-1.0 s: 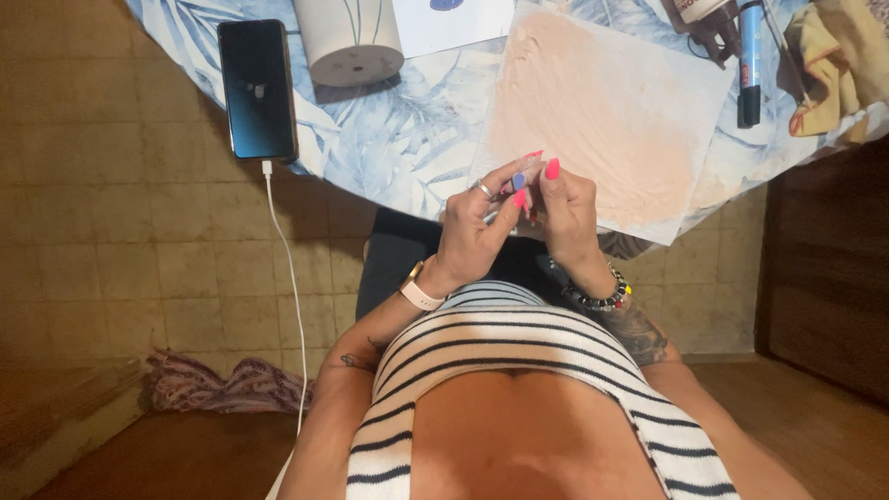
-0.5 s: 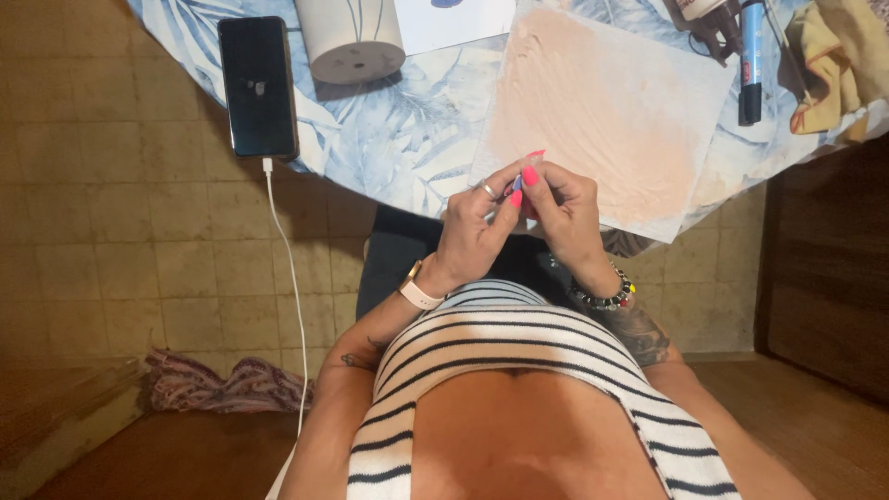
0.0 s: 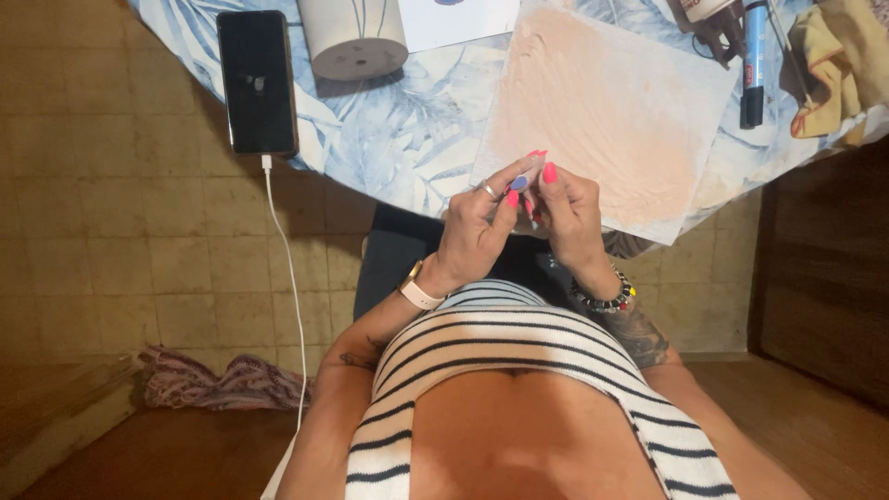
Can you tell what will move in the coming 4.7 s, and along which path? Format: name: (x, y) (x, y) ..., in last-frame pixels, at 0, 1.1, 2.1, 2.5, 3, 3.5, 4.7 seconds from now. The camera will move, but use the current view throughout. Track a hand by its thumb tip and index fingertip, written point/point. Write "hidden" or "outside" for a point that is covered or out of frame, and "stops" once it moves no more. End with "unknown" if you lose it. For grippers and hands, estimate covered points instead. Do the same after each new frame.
small purple petal cutout: (518, 183) hidden outside outside outside outside outside
left hand: (516, 191)/(536, 149) (442, 138)/(470, 110) (443, 122)/(467, 97) (449, 114)/(471, 99) stops
right hand: (548, 168)/(527, 212) outside outside outside outside outside outside

